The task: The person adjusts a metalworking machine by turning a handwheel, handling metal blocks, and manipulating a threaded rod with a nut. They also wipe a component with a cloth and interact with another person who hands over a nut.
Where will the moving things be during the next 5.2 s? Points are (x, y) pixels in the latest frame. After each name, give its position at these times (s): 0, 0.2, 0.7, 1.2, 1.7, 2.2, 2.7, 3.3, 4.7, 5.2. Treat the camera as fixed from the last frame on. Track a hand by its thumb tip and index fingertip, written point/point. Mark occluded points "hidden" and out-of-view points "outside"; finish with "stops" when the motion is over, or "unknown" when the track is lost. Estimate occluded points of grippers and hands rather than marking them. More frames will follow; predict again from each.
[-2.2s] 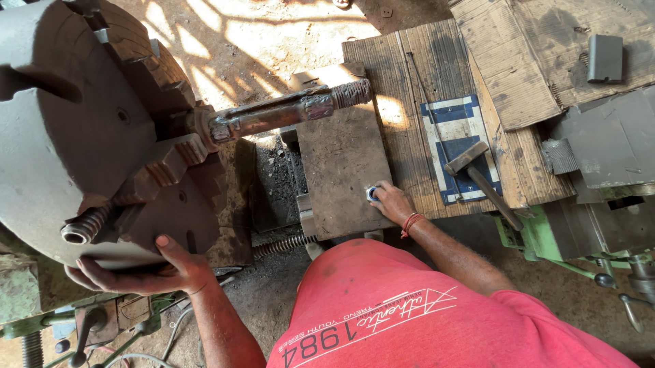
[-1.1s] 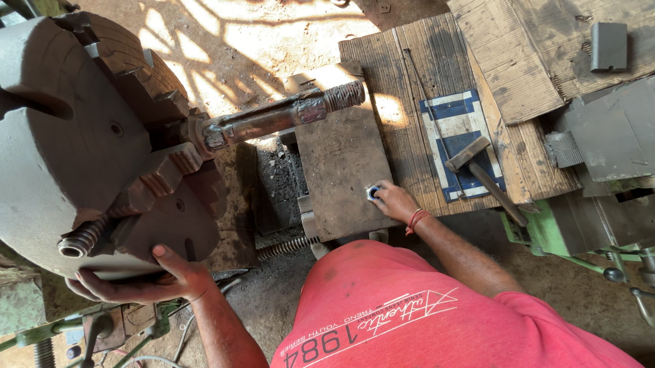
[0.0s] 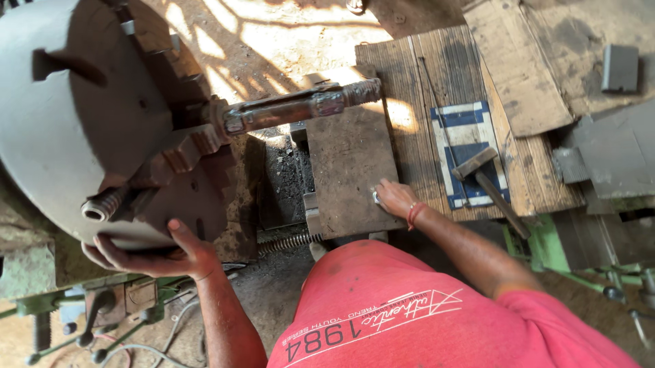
steel hex nut: (377, 195) (376, 195) (388, 147) (389, 88) (390, 114) (393, 161) (419, 146) (415, 131) (360, 72) (346, 76)
large round lathe chuck: (115, 125) (100, 135) (123, 131) (119, 131) (115, 124) (111, 121) (141, 120) (113, 140) hidden hidden
left hand: (170, 219)/(97, 237) (174, 216)/(102, 235) (172, 219)/(100, 239) (171, 221)/(99, 238) (170, 221)/(102, 238) (161, 222)/(89, 239) (63, 147)/(59, 163) (83, 155)/(13, 134) unknown
right hand: (377, 198)/(380, 193) (377, 208)/(372, 188) (403, 149)/(394, 150) (392, 98)/(394, 73) (400, 117)/(395, 104) (409, 163)/(398, 147) (442, 151)/(422, 137) (431, 131)/(421, 118) (352, 96)/(358, 58) (344, 97)/(346, 60)

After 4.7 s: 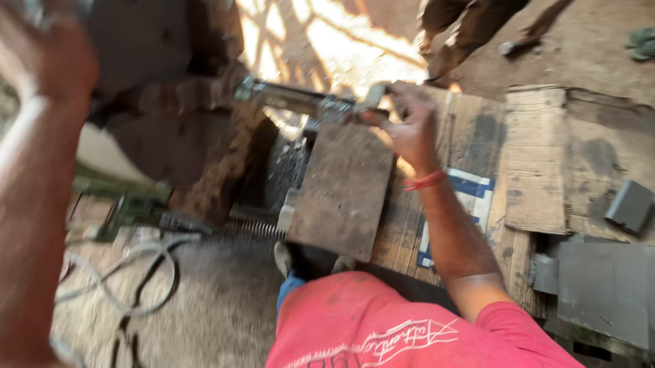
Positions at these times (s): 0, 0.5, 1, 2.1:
steel hex nut: (376, 98) (362, 97) (353, 199) (357, 195)
right hand: (360, 117)/(379, 85) (352, 115)/(369, 82) (370, 198)/(359, 204) (372, 189)/(355, 198)

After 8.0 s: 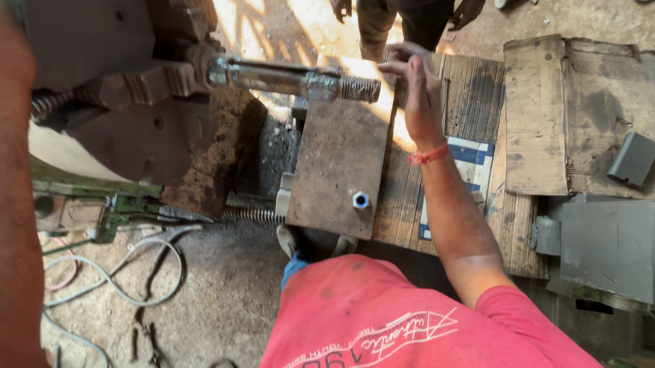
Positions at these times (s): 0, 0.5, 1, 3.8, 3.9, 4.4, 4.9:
large round lathe chuck: hidden hidden (108, 53) hidden (87, 67) (93, 71) (89, 73)
right hand: (420, 65)/(384, 70) (358, 177)/(354, 184) (353, 198)/(352, 185) (338, 241)/(340, 236) (338, 241)/(341, 237) (327, 245)/(330, 240) (337, 228)/(342, 223)

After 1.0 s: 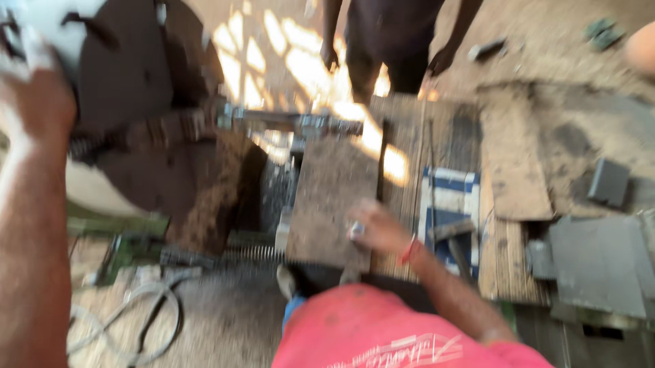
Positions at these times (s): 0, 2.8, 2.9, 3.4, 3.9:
large round lathe chuck: (133, 107) hidden (115, 119) stops
right hand: (348, 228)/(346, 217) (336, 273)/(338, 269) (336, 274)/(339, 270) (326, 278)/(329, 273) (335, 261)/(340, 256)

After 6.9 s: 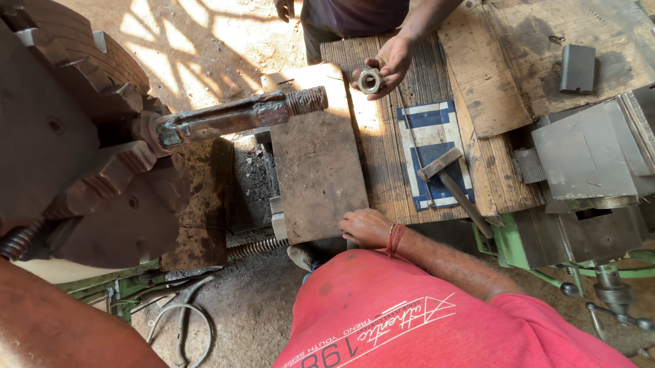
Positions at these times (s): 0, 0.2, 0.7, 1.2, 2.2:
right hand: (345, 237)/(349, 232) (347, 240)/(350, 234) (349, 241)/(351, 237) (351, 244)/(354, 238) (328, 193)/(329, 164)

